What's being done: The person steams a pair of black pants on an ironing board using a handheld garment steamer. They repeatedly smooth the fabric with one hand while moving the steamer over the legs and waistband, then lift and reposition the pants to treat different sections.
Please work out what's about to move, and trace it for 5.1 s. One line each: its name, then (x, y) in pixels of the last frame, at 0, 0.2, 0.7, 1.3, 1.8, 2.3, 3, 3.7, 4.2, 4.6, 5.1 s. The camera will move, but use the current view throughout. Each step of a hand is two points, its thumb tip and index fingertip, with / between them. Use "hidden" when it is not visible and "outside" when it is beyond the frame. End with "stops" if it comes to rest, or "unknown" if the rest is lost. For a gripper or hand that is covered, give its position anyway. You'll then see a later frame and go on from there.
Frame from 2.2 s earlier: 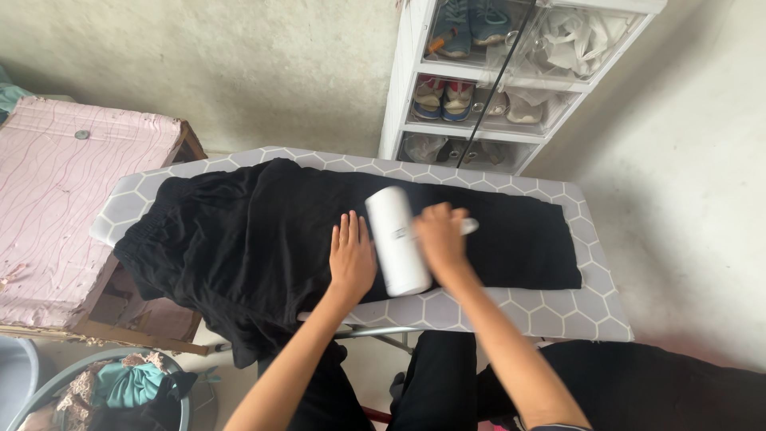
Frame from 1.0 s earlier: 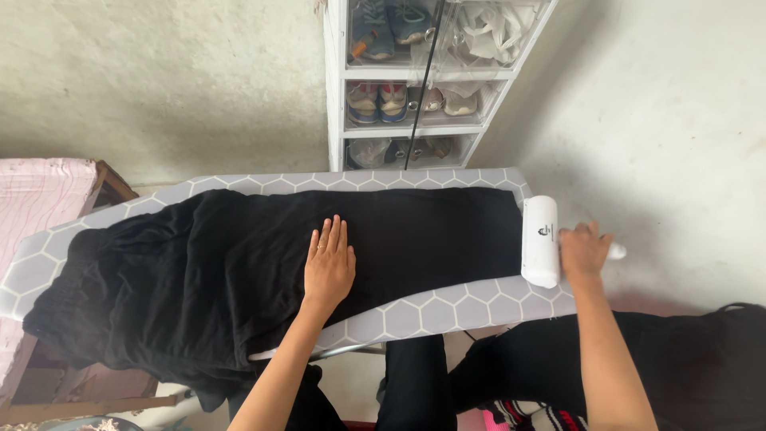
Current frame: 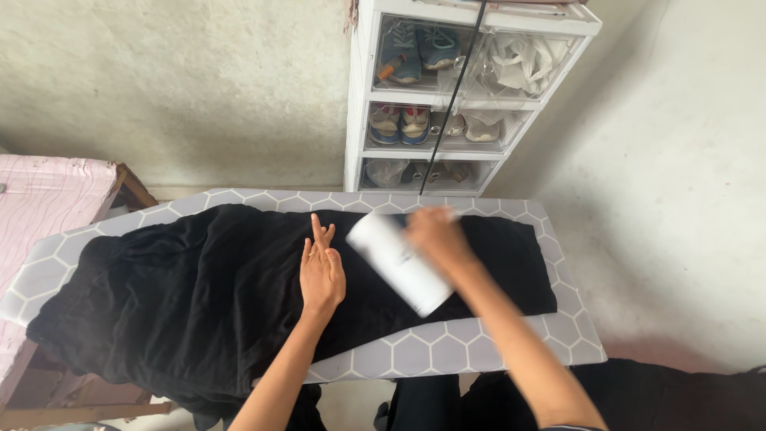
white handheld steamer (roller-shaped head): (401, 263) (415, 268) (429, 258) (559, 256) (414, 269) (478, 261) (553, 275) (439, 200) (436, 279) (426, 178) (407, 257)
left hand: (333, 247)/(313, 216) (333, 249)/(311, 215) (337, 243)/(312, 213) (345, 248)/(318, 215) (343, 246)/(321, 214) (358, 250)/(347, 223) (362, 263)/(347, 238) (420, 317)/(360, 263) (422, 323)/(368, 261) (406, 308)/(365, 256) (358, 250)/(358, 226)
right hand: (417, 234)/(421, 233) (435, 251)/(430, 242) (454, 246)/(456, 241) (583, 261)/(584, 258) (435, 256)/(441, 247) (502, 251)/(502, 244) (581, 297)/(582, 283) (433, 219)/(444, 190) (438, 305)/(447, 271) (430, 206)/(459, 171) (435, 243)/(408, 228)

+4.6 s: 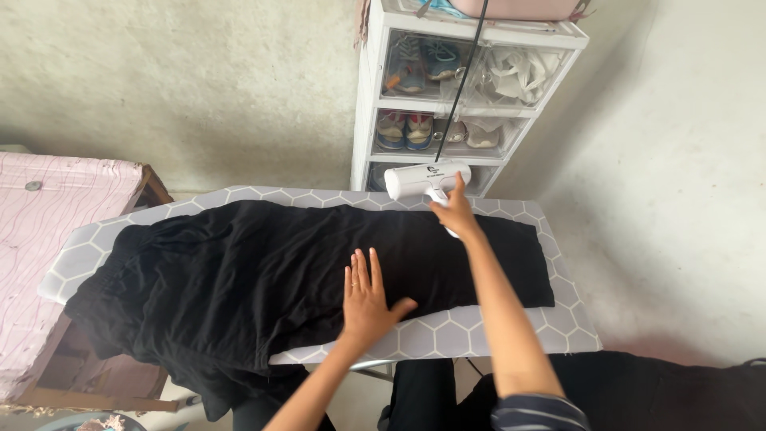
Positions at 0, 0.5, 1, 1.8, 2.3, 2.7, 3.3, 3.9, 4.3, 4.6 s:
white handheld steamer (roller-shaped head): (429, 181) (411, 254) (462, 253) (478, 266) (551, 281) (417, 274) (553, 287) (566, 298) (443, 265) (498, 264)
left hand: (409, 300)/(372, 251) (365, 246)/(365, 225) (365, 246)/(365, 223) (362, 243)/(363, 220) (361, 244)/(361, 222) (377, 249)/(378, 231) (387, 253)/(385, 229) (387, 258)/(383, 233) stops
right hand: (432, 207)/(459, 175) (437, 241)/(412, 226) (478, 239)/(470, 235) (497, 251)/(498, 263) (568, 274)/(560, 251) (433, 261)/(422, 242) (582, 288)/(575, 273) (590, 298)/(588, 300) (468, 259)/(467, 259) (521, 267)/(522, 267)

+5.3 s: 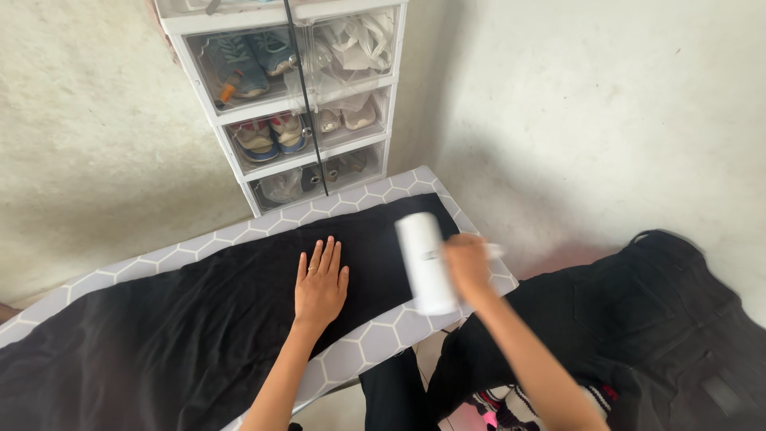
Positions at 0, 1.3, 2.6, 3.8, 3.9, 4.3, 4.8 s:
white handheld steamer (roller-shaped head): (429, 262) (433, 215) (364, 264) (442, 189) (422, 173) (391, 179) (382, 179)
black pants: (239, 333) (239, 333) (239, 333) (189, 351) (184, 365) (197, 357) (190, 356)
left hand: (346, 268)/(337, 243) (321, 268)/(309, 244) (272, 267)/(252, 238) (285, 270)/(269, 264) (300, 307)/(284, 305) (293, 321)/(278, 327) (244, 344)/(217, 302)
right hand: (450, 253)/(450, 254) (450, 205)/(452, 208) (382, 248)/(383, 248) (455, 215)/(459, 199) (430, 203)/(437, 186) (401, 200)/(409, 178) (358, 258)/(367, 249)

